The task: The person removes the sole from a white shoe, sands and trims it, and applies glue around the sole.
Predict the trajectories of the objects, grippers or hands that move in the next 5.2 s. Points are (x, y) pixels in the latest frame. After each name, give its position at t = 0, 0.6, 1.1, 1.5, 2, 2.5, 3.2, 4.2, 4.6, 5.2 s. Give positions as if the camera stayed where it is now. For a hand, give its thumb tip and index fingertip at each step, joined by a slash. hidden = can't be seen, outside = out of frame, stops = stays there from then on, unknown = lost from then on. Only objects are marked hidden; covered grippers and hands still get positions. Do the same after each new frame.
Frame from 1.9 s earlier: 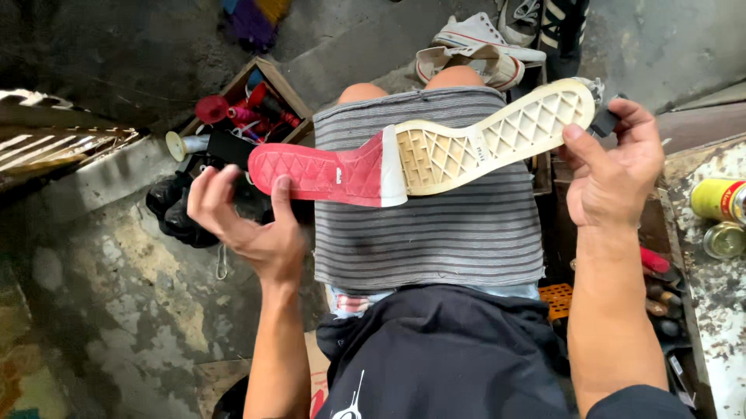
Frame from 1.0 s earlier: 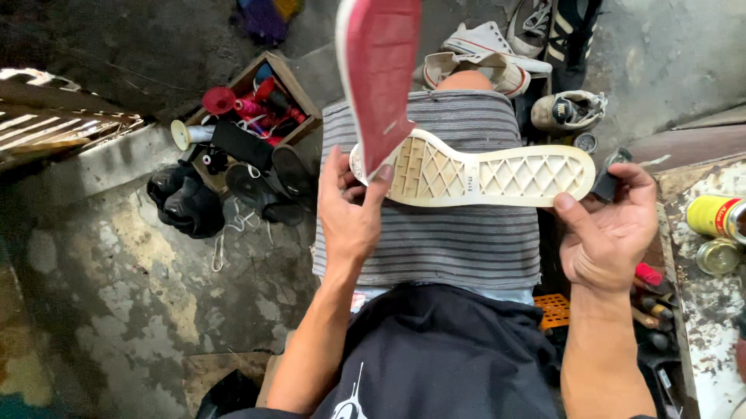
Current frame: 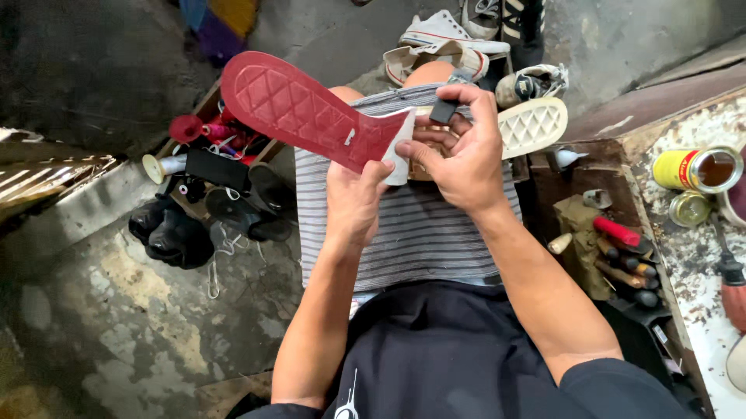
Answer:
red and cream split shoe sole: (390, 140) (434, 149) (434, 151) (430, 158) (434, 158) (433, 162) (449, 175) (437, 185) stops
small black glue spreader: (445, 107) (535, 101) outside outside outside outside outside (595, 140) (569, 153) (582, 147)
left hand: (397, 159)/(378, 134) (412, 149)/(395, 126) (410, 155)/(394, 124) (407, 164)/(381, 122) (413, 165)/(381, 119) (414, 170)/(381, 127) (424, 182)/(401, 151) (423, 200)/(392, 166) stops
right hand: (399, 141)/(442, 96) (518, 124)/(520, 112) outside outside outside outside outside (582, 144)/(588, 140) (575, 159)/(570, 151) (576, 167)/(568, 162)

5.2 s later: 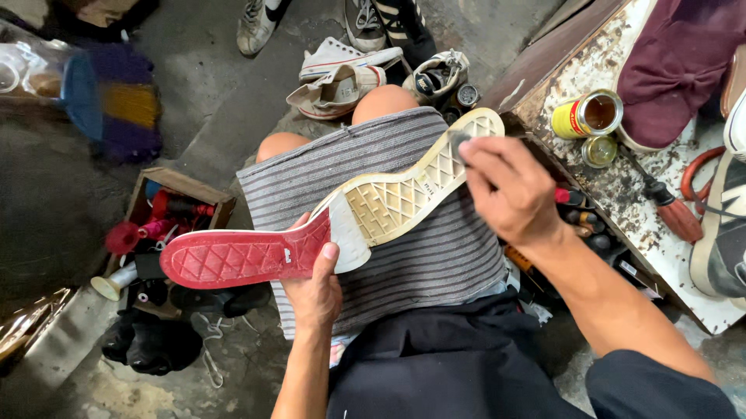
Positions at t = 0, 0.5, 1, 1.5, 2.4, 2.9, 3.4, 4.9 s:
red and cream split shoe sole: (353, 220) (350, 218) (350, 215) (350, 216) (331, 220) (331, 217) (338, 216) (346, 225)
small black glue spreader: (459, 145) (428, 184) (435, 175) (462, 173) (607, 78) (617, 109) (649, 108) (479, 122)
left hand: (341, 243)/(305, 217) (338, 238)/(303, 212) (336, 235)/(300, 212) (336, 237)/(297, 218) (311, 242)/(273, 214) (310, 238)/(264, 207) (317, 238)/(267, 202) (324, 250)/(295, 222)
right hand: (462, 165)/(454, 163) (445, 194)/(435, 193) (448, 188)/(441, 193) (461, 177)/(461, 170) (608, 86)/(612, 73) (611, 111)/(624, 95) (653, 105)/(669, 96) (477, 124)/(485, 114)

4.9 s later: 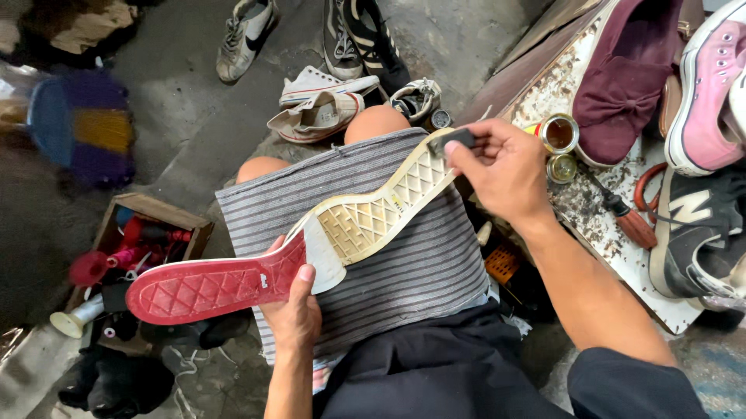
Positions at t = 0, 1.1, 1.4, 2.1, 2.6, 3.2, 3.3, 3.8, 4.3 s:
small black glue spreader: (451, 141) (464, 141) (453, 140) (422, 177) (433, 151) (437, 148) (460, 126) (432, 151) (414, 173)
right hand: (450, 143)/(456, 133) (461, 153)/(460, 147) (455, 153)/(452, 147) (436, 180)/(432, 173) (433, 175)/(429, 177) (435, 151)/(440, 143) (451, 133)/(458, 125) (425, 161)/(428, 154) (412, 180)/(413, 175)

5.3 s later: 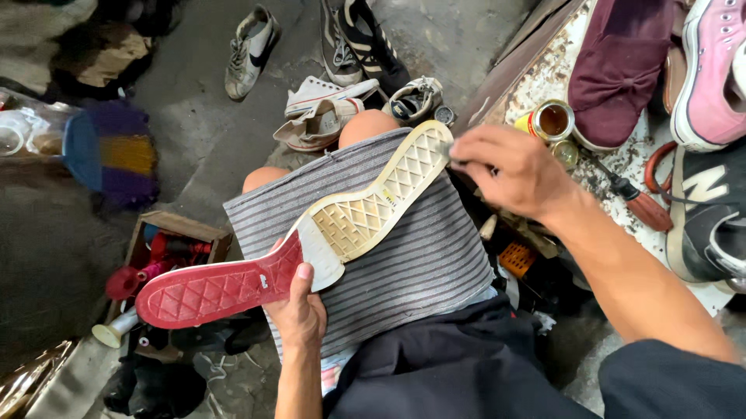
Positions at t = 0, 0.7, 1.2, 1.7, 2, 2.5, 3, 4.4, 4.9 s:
red and cream split shoe sole: (325, 241) (320, 231) (319, 232) (322, 226) (317, 217) (314, 220) (317, 220) (309, 227) (308, 227)
small black glue spreader: (448, 152) (564, 113) (593, 105) (578, 132) (620, 110) (455, 157) (443, 163) (447, 168) (447, 143)
left hand: (305, 264)/(272, 245) (301, 254)/(254, 228) (301, 252)/(253, 227) (305, 249)/(251, 220) (297, 236)/(254, 214) (302, 232)/(261, 217) (305, 236)/(266, 220) (298, 242)/(259, 228) (296, 242)/(257, 229)
right hand: (456, 163)/(455, 157) (565, 114)/(573, 104) (598, 100)/(609, 96) (590, 121)/(601, 114) (640, 110)/(635, 95) (451, 163)/(454, 147) (439, 167)/(443, 156) (451, 167)/(448, 163) (454, 152)/(451, 152)

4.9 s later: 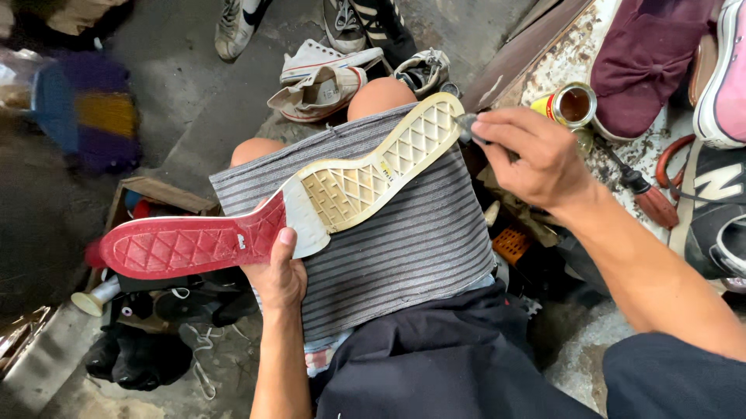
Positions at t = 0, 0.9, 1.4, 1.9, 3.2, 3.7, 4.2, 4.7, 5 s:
red and cream split shoe sole: (310, 208) (314, 207) (314, 207) (312, 209) (346, 201) (349, 198) (351, 197) (353, 197) (348, 202)
small black glue spreader: (469, 127) (498, 123) (490, 107) (466, 124) (445, 157) (415, 199) (455, 143) (455, 167) (572, 110)
left hand: (297, 224)/(256, 208) (296, 227)/(262, 205) (291, 232)/(260, 206) (301, 222)/(258, 206) (333, 220)/(292, 209) (339, 216)/(299, 205) (341, 217)/(303, 206) (342, 218)/(302, 205) (329, 224)/(295, 204)
right hand: (475, 137)/(472, 137) (493, 126)/(498, 106) (484, 106)/(495, 97) (472, 133)/(467, 134) (447, 167)/(443, 168) (427, 204)/(418, 205) (456, 167)/(449, 164) (458, 168)/(458, 153) (573, 116)/(577, 96)

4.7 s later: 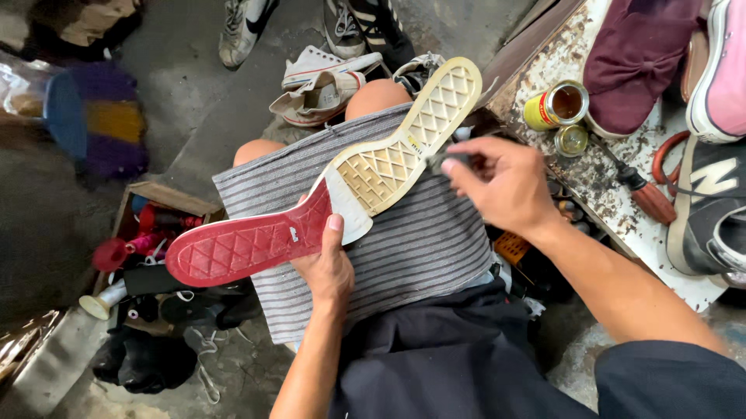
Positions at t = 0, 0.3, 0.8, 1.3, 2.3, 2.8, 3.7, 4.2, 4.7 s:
red and cream split shoe sole: (351, 194) (346, 200) (347, 203) (348, 197) (378, 170) (373, 173) (367, 183) stops
small black glue spreader: (449, 162) (561, 104) (576, 100) (612, 97) (509, 135) (470, 148) (519, 134) (588, 100) (618, 91)
left hand: (340, 215)/(302, 203) (328, 220)/(295, 202) (332, 223)/(289, 199) (331, 220)/(287, 196) (363, 190)/(318, 168) (364, 190)/(323, 178) (350, 202)/(310, 185) (337, 213)/(304, 190) (332, 216)/(294, 189)
right hand: (453, 163)/(452, 149) (562, 109)/(565, 90) (575, 100)/(584, 87) (608, 94)/(621, 89) (502, 149)/(501, 131) (476, 146)/(479, 130) (515, 135)/(517, 117) (588, 100)/(599, 87) (617, 90)/(632, 79)

